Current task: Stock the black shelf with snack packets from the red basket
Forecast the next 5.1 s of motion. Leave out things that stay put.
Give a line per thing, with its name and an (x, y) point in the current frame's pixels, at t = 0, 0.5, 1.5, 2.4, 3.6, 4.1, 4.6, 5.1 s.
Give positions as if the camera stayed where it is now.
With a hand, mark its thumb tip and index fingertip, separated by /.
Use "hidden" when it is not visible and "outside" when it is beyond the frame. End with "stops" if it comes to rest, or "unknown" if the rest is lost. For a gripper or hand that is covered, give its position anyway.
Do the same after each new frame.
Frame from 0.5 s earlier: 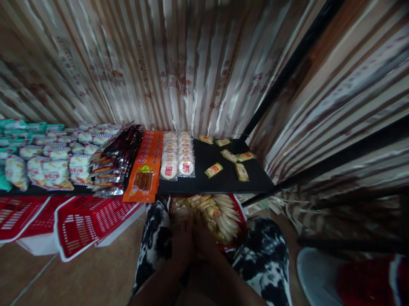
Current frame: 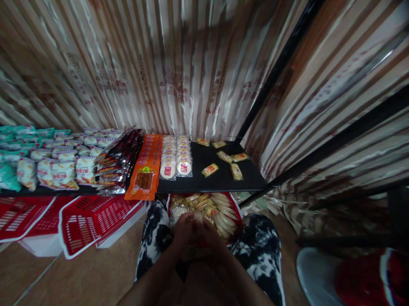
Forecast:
round white rice cracker packet: (197, 218) (198, 211) (186, 174) stops
round white rice cracker packet: hidden hidden hidden hidden (192, 212) (182, 215) (177, 209) (176, 196)
left hand: (189, 219)/(193, 216) (190, 214)/(192, 219) (182, 186)/(182, 176) (182, 198)/(184, 189) (187, 220)/(184, 212) (180, 208)/(188, 213) unknown
right hand: (197, 221)/(193, 222) (200, 207)/(197, 207) (191, 176)/(191, 176) (196, 182)/(198, 177) (197, 207)/(196, 206) (190, 224)/(185, 220) (191, 219)/(187, 212) (184, 196)/(184, 198)

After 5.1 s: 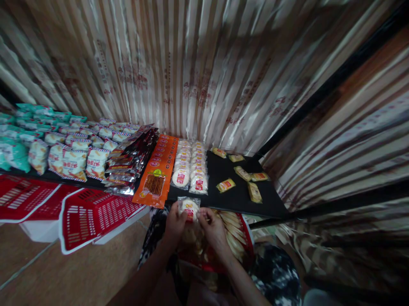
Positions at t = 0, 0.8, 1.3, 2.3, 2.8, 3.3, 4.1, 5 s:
round white rice cracker packet: (189, 210) (180, 183) stops
round white rice cracker packet: hidden hidden hidden (188, 226) (194, 229) (199, 234) (203, 199) (200, 186)
left hand: (186, 212)/(183, 201) (183, 201)/(183, 189) (184, 202)/(184, 189) (189, 249)/(190, 230) (198, 234)/(193, 222) (201, 241)/(199, 240) (201, 215)/(205, 204) (199, 203)/(202, 191)
right hand: (198, 213)/(197, 213) (191, 187)/(191, 183) (200, 191)/(199, 185) unknown

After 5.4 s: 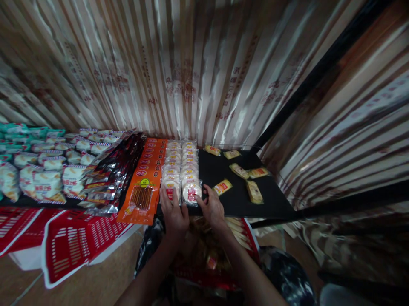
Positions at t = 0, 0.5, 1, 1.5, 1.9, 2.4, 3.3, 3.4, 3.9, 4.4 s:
round white rice cracker packet: hidden hidden (183, 236) (193, 245) (195, 244) (199, 233) (191, 193) stops
left hand: (183, 205)/(178, 190) (181, 210)/(182, 198) (183, 248)/(182, 233) (185, 251)/(187, 241) (188, 251)/(186, 242) (183, 232)/(188, 225) (179, 209)/(180, 197) (179, 209)/(179, 197) (179, 213)/(181, 201) (200, 257)/(206, 255)
right hand: (199, 196)/(203, 187) (203, 209)/(202, 200) (197, 248)/(191, 239) (207, 258)/(200, 253) (210, 247)/(209, 236) (204, 231)/(203, 227) (198, 194)/(199, 191) (198, 194)/(199, 189) (200, 201)/(204, 191) (229, 231)/(227, 223)

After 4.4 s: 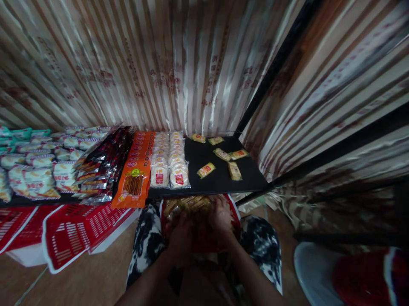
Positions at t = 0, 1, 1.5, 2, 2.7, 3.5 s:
round white rice cracker packet: hidden hidden hidden (186, 215) (165, 207) (154, 182)
right hand: (214, 205)/(213, 199) (208, 206)/(209, 198) (196, 221)/(192, 215) (196, 207)/(190, 206) (174, 204)/(177, 205) (168, 184)/(168, 172)

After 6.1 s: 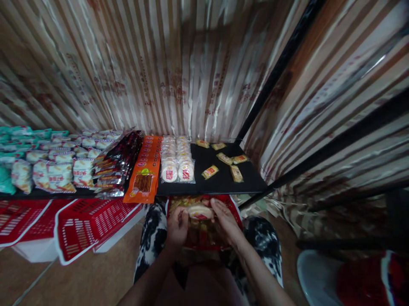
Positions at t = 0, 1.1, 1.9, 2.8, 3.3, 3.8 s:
round white rice cracker packet: (199, 212) (170, 181) stops
round white rice cracker packet: hidden hidden hidden (203, 209) (200, 212) (188, 184)
left hand: (186, 211)/(189, 215) (167, 184)/(162, 175) (169, 192)/(171, 185) (197, 222)/(197, 216) (199, 217)/(196, 215) (184, 196)/(183, 184)
right hand: (212, 201)/(204, 205) (175, 180)/(177, 179) (189, 195)/(188, 193) (210, 211)/(204, 214) (207, 215)/(205, 215) (193, 183)/(193, 184)

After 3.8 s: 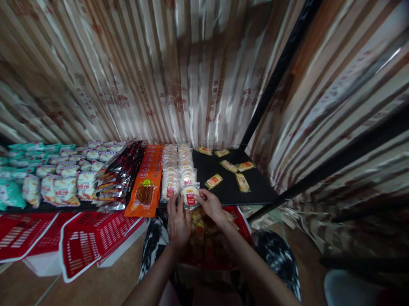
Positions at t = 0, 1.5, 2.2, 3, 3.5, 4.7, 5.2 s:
round white rice cracker packet: (190, 196) (189, 185) stops
left hand: (185, 210)/(184, 196) (186, 197)/(185, 187) (197, 194)/(195, 184) (193, 191)/(190, 181) (184, 191)/(180, 185) (187, 189)/(178, 177) (182, 190)/(177, 179)
right hand: (195, 195)/(195, 196) (192, 190)/(193, 178) (180, 146)/(180, 144) (176, 145)/(176, 143) (164, 150)/(166, 150) (166, 147)/(167, 147) (195, 158)/(194, 154)

